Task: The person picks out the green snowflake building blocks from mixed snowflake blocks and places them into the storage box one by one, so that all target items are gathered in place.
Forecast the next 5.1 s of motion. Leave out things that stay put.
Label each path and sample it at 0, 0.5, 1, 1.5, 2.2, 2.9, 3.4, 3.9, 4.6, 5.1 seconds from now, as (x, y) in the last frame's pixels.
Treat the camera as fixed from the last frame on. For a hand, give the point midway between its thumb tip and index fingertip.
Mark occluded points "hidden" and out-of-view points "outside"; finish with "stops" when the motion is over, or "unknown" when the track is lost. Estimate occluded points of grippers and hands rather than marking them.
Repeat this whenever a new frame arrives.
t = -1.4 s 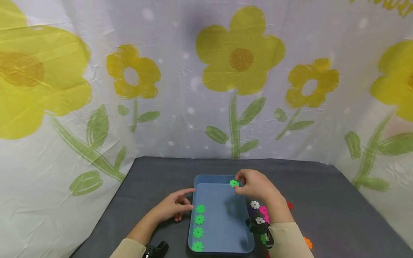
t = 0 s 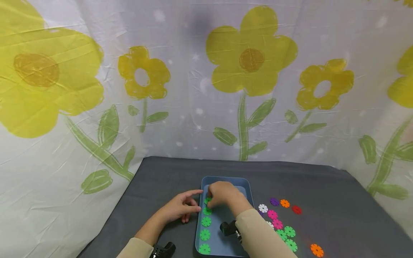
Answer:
green snowflake block: (290, 231) (290, 231) (290, 231) (290, 231) (290, 231) (292, 226) (283, 209) (260, 202) (228, 226) (221, 244)
right hand: (205, 201) (209, 197) (224, 201) (250, 206) (284, 231) (287, 228) (278, 209) (255, 203) (226, 225) (215, 243)

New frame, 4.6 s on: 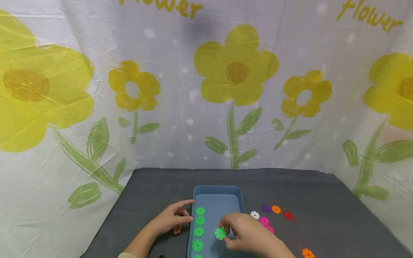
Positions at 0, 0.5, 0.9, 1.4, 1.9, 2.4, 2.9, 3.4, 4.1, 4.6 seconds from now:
green snowflake block: (220, 234) (213, 253) (213, 255) hidden hidden hidden hidden hidden outside outside
right hand: (217, 233) (208, 253) (206, 256) (212, 246) (227, 230) (242, 217) (252, 213) (259, 216) (267, 222) (271, 234)

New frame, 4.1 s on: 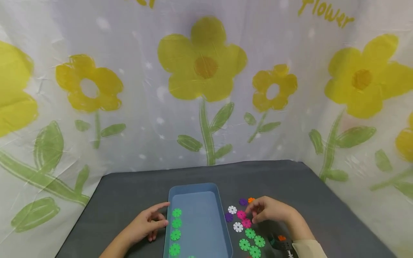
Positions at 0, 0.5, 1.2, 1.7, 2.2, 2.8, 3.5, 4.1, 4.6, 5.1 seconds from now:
green snowflake block: (250, 233) (250, 233) (245, 226) (246, 216) (240, 204) (215, 212) (194, 236) (191, 243) stops
right hand: (243, 217) (247, 228) (244, 225) (245, 218) (239, 207) (215, 212) (193, 235) (191, 240) (193, 230) (206, 214)

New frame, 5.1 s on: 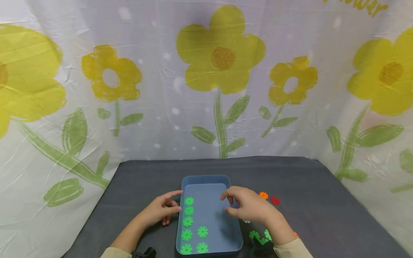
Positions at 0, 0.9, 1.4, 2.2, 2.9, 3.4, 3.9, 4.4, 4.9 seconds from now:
green snowflake block: (268, 234) (268, 234) (268, 234) (269, 234) (260, 211) (238, 199) (218, 198) (205, 210) (203, 216)
right hand: (218, 205) (248, 208) (260, 231) (264, 235) (256, 213) (236, 200) (216, 199) (202, 209) (200, 216)

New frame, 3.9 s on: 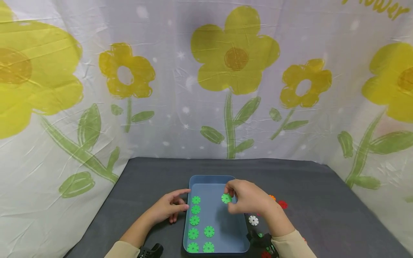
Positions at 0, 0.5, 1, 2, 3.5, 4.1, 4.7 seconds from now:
green snowflake block: (226, 199) (212, 209) (211, 216) stops
right hand: (224, 199) (209, 209) (207, 216) (222, 216) (255, 238) stops

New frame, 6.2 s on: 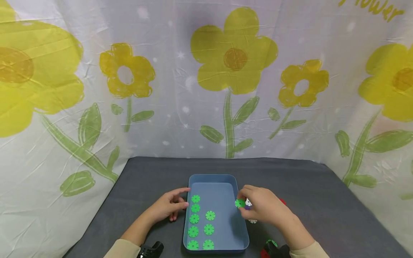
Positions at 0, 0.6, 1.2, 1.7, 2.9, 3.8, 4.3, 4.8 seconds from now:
green snowflake block: (239, 204) (221, 197) (210, 199) (209, 205) stops
right hand: (235, 205) (216, 198) (205, 199) (204, 203) (231, 212) (263, 244) (264, 246) (266, 242)

